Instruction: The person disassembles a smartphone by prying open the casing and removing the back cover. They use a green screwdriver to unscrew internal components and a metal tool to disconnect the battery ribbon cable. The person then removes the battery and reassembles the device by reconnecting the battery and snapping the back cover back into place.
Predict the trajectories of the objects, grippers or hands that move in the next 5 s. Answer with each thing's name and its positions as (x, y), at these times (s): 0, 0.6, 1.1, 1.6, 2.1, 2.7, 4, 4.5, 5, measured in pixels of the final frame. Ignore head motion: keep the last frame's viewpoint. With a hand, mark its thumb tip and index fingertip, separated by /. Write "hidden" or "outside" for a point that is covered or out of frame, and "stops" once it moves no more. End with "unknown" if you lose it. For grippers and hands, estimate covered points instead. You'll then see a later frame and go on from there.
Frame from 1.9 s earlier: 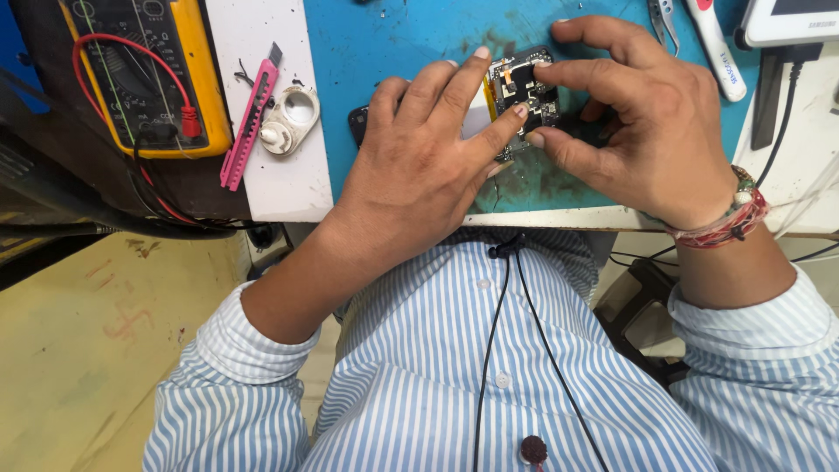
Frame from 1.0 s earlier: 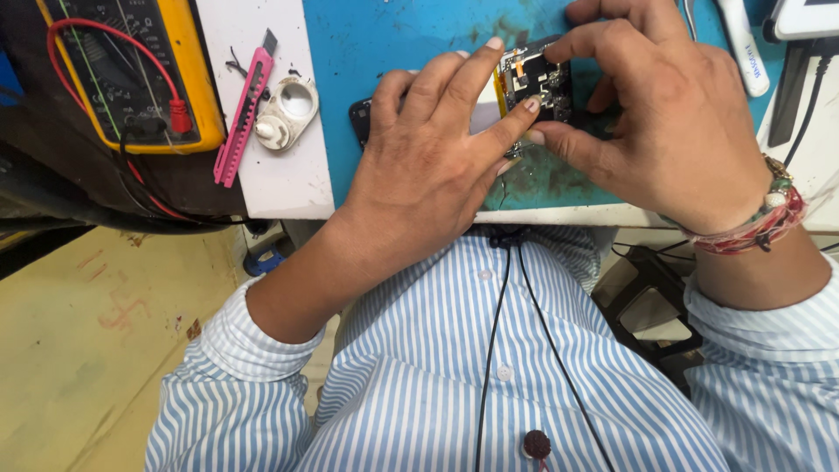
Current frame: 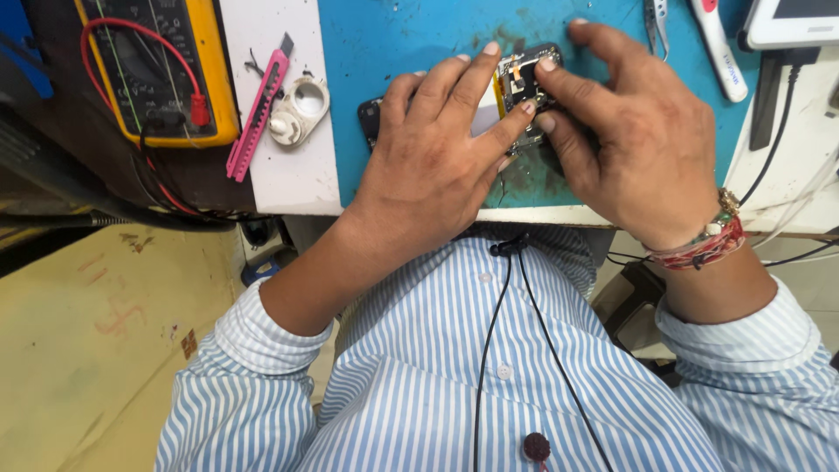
opened black smartphone: (480, 105) (465, 122) (515, 136) (548, 201) (549, 210) (560, 215) (568, 209) (563, 206) (561, 203)
white phone battery with yellow edges: (484, 113) (484, 113) (493, 151) (533, 235) (541, 243) (549, 246) (559, 243) (557, 238) (555, 236)
left hand: (506, 154)/(525, 102) (481, 172)/(458, 61) (519, 193)/(468, 141) (514, 238)/(537, 199) (521, 258)/(541, 213) (535, 267)/(549, 218) (546, 267)/(553, 227) (548, 267)/(555, 221) (541, 259)/(549, 209)
right hand: (547, 122)/(544, 71) (607, 123)/(617, 69) (563, 187)/(606, 122) (606, 202)/(578, 151) (620, 179)/(586, 153) (610, 188)/(623, 138) (620, 172)/(619, 136) (608, 167)/(603, 138) (609, 177)/(592, 143)

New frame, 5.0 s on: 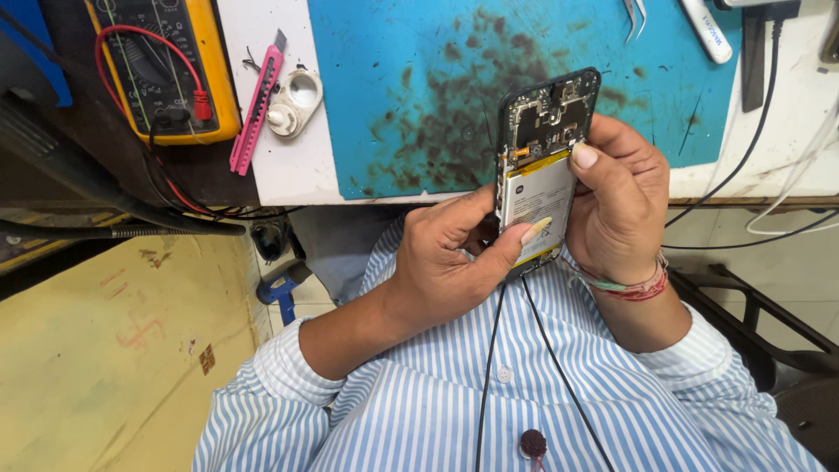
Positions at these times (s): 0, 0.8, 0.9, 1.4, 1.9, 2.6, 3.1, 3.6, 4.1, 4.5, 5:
opened black smartphone: (541, 177) (527, 167) (515, 155) (539, 212) (539, 208) (513, 143) (530, 144) (525, 142) stops
white phone battery with yellow edges: (537, 207) (529, 199) (522, 187) (569, 222) (570, 213) (535, 132) (546, 134) (543, 132) (535, 133) (542, 130) (544, 131)
curved metal tweezers: (634, 13) (634, 13) (634, 13) (634, 13) (634, 13) (634, 13) (675, 61) (716, 109) (598, 209) stops
left hand: (525, 230)/(529, 181) (517, 220)/(523, 171) (516, 226)/(517, 170) (485, 209)/(489, 207) (494, 212)/(495, 207) (461, 162)/(475, 152) stops
right hand: (586, 151)/(567, 120) (570, 156)/(547, 124) (559, 164)/(537, 136) (571, 178)/(540, 167) (560, 174)/(531, 170) (524, 179)/(542, 175) (615, 26)/(637, 10) (693, 118)/(704, 96) (571, 196)/(585, 177) (565, 185)/(576, 175) (557, 181)/(567, 177)

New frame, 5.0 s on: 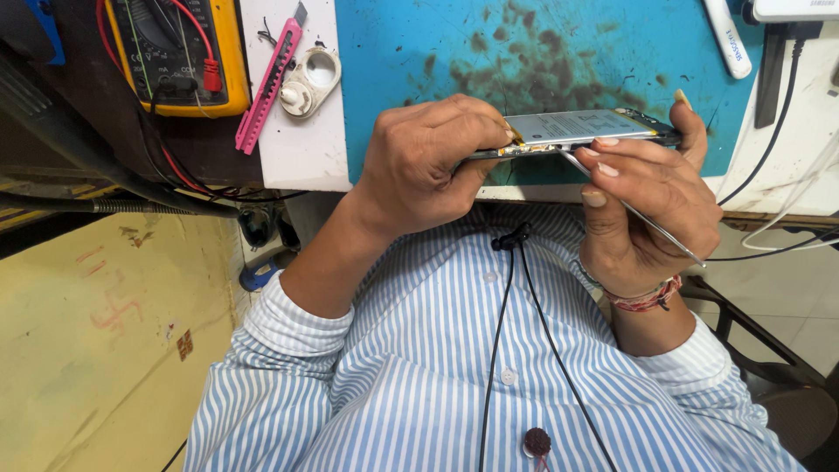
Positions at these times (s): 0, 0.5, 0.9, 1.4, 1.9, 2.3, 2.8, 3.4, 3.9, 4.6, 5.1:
curved metal tweezers: (634, 210) (644, 199) (646, 191) (648, 190) (651, 188) (651, 190) (652, 190) (653, 188) stops
right hand: (586, 179)/(596, 175) (585, 163)/(596, 161) (580, 153)/(595, 152) (582, 151)/(594, 149) (582, 152)/(596, 148) stops

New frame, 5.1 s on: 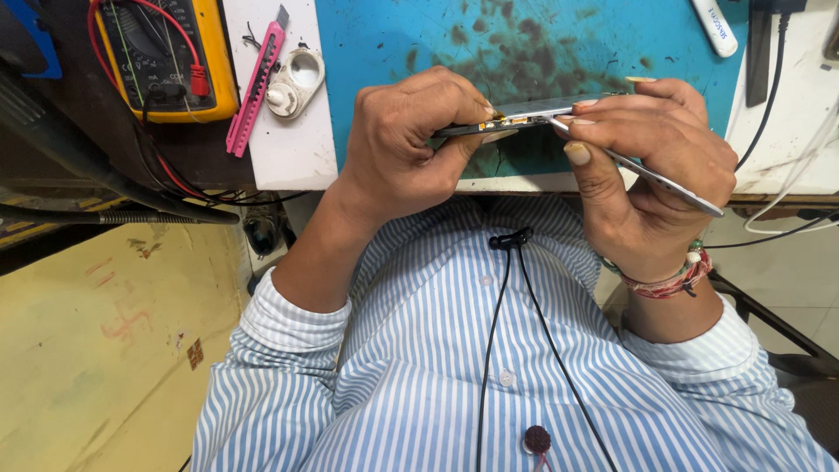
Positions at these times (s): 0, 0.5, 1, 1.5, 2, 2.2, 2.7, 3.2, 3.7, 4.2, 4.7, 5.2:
opened black smartphone: (545, 114) (545, 114) (547, 116) (548, 115) (553, 90) (537, 90) (516, 87) (526, 86) (529, 85) (524, 93) (534, 91) (532, 92)
white phone battery with yellow edges: (554, 105) (553, 106) (552, 110) (546, 107) (570, 78) (554, 86) stops
curved metal tweezers: (638, 168) (637, 168) (634, 165) (628, 156) (641, 133) (603, 137) (595, 136) (592, 139) (599, 134) outside stops
white charging cable: (792, 176) (792, 176) (792, 176) (792, 176) (792, 176) (792, 176) (792, 176) (792, 176) (792, 176) (792, 176) outside outside
left hand: (477, 130)/(480, 122) (480, 129)/(481, 121) (479, 127)/(480, 122) (481, 127)/(481, 119) (484, 104)/(486, 92) (476, 114)/(486, 98) (474, 145)/(464, 82) (484, 145)/(475, 107) (477, 150)/(485, 101) (491, 142)/(483, 54) (512, 145)/(512, 31) (507, 147)/(512, 39)
right hand: (567, 136)/(579, 127) (565, 135)/(579, 126) (564, 137)/(577, 128) (562, 131)/(576, 122) (619, 110)/(643, 86) (588, 112)/(582, 96) (557, 138)/(566, 109) (549, 136)/(562, 108) (557, 136)/(575, 98) (519, 129)/(588, 34) (811, 140)/outside outside

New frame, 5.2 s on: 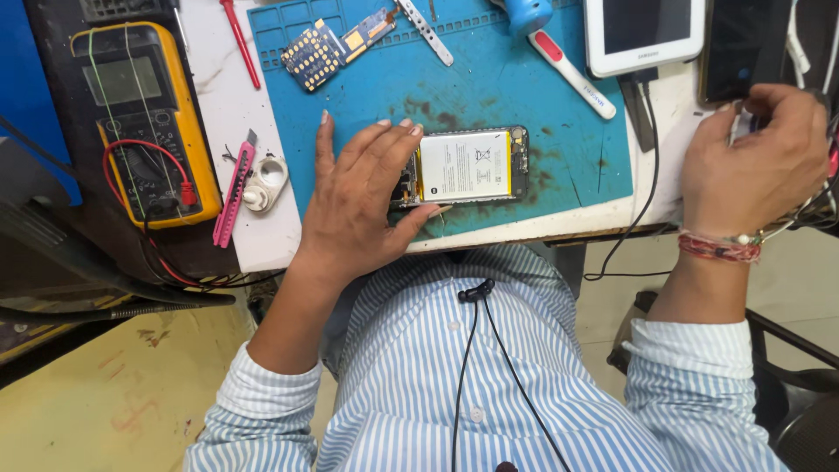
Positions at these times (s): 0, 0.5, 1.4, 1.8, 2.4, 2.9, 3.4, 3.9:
opened black smartphone: (443, 167) (446, 166) (446, 162) (448, 162) (448, 163) (449, 167) (448, 170) (479, 161)
white charging cable: (741, 118) (743, 113) (708, 226) (708, 225) (730, 223) (657, 220) stops
left hand: (435, 210)/(415, 132) (439, 206)/(414, 126) (522, 202)/(510, 144) (526, 200)/(508, 141) (529, 224)/(510, 143) (434, 221)/(405, 136) (430, 218)/(401, 161) (419, 177)/(413, 159)
right hand: (737, 137)/(749, 118) (743, 135)/(755, 109) (570, 162)/(568, 136) (559, 167)/(558, 157) (559, 164)/(547, 149) (500, 213)/(512, 182) (468, 195)/(454, 170) (493, 159)/(495, 143)

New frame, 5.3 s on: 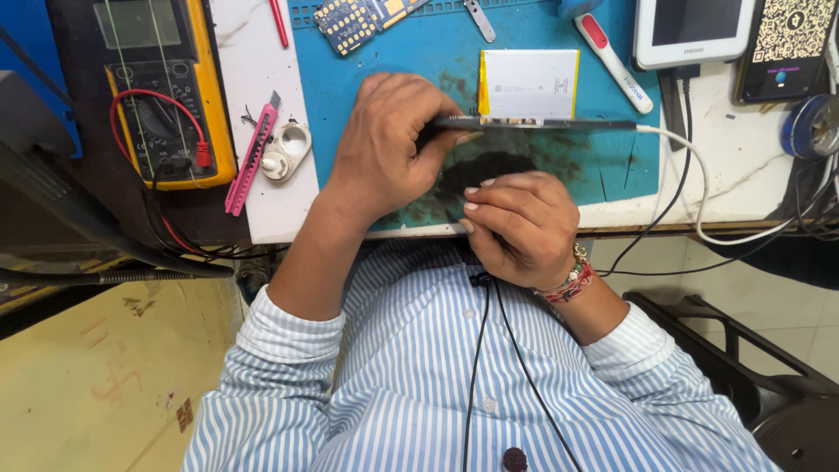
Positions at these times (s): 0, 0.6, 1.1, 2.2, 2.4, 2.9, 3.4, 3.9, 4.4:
opened black smartphone: (524, 125) (519, 143) (509, 132) (520, 137) (520, 142) (520, 143) (508, 164) (481, 173) (489, 158)
white phone battery with yellow edges: (528, 84) (528, 84) (528, 84) (528, 84) (528, 84) (528, 84) (519, 85) (567, 60) hidden
left hand: (461, 134)/(448, 123) (438, 150)/(445, 133) (458, 141)/(444, 111) (462, 140)/(448, 130) (463, 143)/(448, 132) (463, 145)/(449, 127) (446, 161)/(441, 150) (423, 205)/(431, 163) (447, 205)/(436, 149)
right hand: (469, 214)/(472, 208) (525, 193)/(552, 176) (542, 140)/(561, 119) (545, 164)/(553, 105) (541, 171)/(552, 115) (525, 169)/(555, 119) (553, 108)/(568, 59) (562, 99)/(584, 63) (661, 419)/(587, 447)

